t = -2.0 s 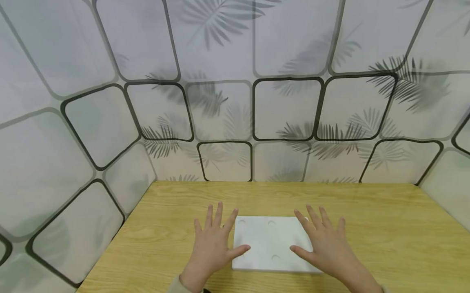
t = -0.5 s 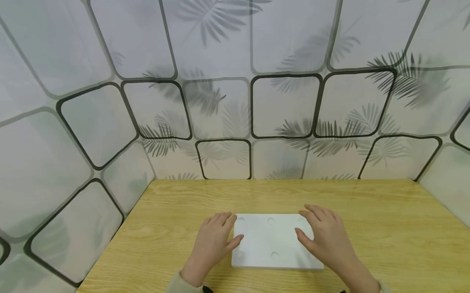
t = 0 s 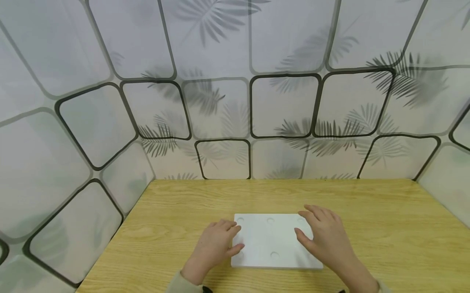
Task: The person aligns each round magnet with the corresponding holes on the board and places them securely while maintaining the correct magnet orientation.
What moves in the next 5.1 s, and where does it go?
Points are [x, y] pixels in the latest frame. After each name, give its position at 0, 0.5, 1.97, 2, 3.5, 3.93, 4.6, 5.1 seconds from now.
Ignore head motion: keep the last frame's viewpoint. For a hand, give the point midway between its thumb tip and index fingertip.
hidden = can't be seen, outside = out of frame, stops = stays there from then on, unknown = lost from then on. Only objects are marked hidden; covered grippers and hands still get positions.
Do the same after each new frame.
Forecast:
left hand: [242, 237] [243, 246] [240, 259] stops
right hand: [298, 222] [296, 222] [301, 222] [302, 222] [322, 234] [320, 241] [323, 251] [325, 254]

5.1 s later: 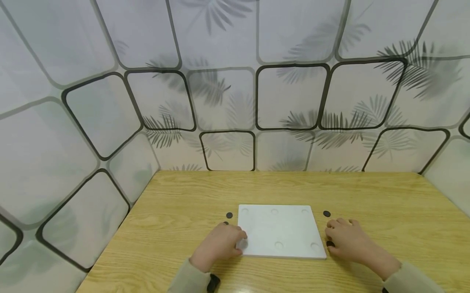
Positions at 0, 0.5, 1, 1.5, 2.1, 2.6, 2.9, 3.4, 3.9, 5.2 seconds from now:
round black magnet: [330, 243] [331, 243] [330, 244] [325, 243] [317, 243] [314, 244] stops
right hand: [328, 245] [331, 245] [332, 246] [326, 245] [318, 244] [315, 245] [314, 245] [314, 246] [314, 247] [313, 242]

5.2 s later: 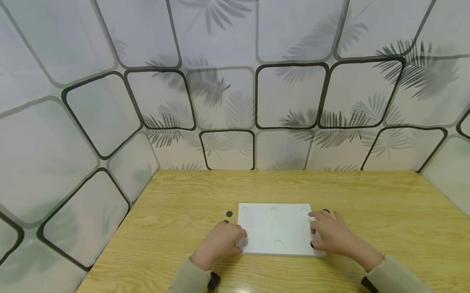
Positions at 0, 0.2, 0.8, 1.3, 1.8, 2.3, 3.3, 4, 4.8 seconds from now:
right hand: [313, 240] [316, 239] [327, 233] [327, 230] [328, 227] [332, 228] [335, 230] stops

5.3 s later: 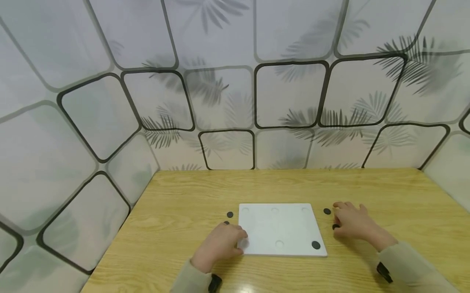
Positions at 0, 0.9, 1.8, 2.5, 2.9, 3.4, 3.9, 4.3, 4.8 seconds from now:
round black magnet: [336, 226] [330, 223] [319, 216] [308, 210] stops
right hand: [338, 228] [332, 226] [321, 218] [310, 212] [308, 211] [307, 210] [307, 211] [307, 211] [310, 212]

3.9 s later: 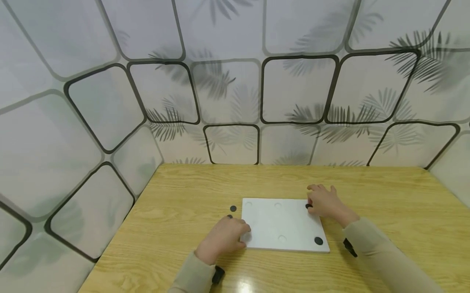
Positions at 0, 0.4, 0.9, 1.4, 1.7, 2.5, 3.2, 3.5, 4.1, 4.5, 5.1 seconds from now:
right hand: [310, 207] [311, 208] [314, 209] [318, 209] [319, 209] [326, 209] stops

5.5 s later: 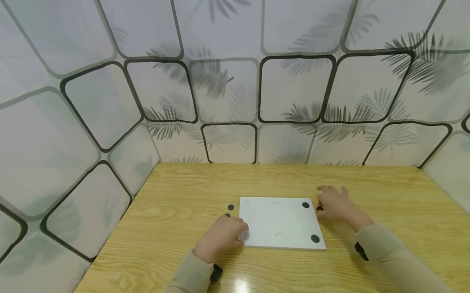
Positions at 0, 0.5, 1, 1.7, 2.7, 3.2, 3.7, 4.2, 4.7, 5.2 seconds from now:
round black magnet: [320, 208] [311, 209] [300, 208] [287, 206] [278, 203] stops
right hand: [321, 210] [312, 211] [301, 209] [288, 208] [279, 205] [276, 205] stops

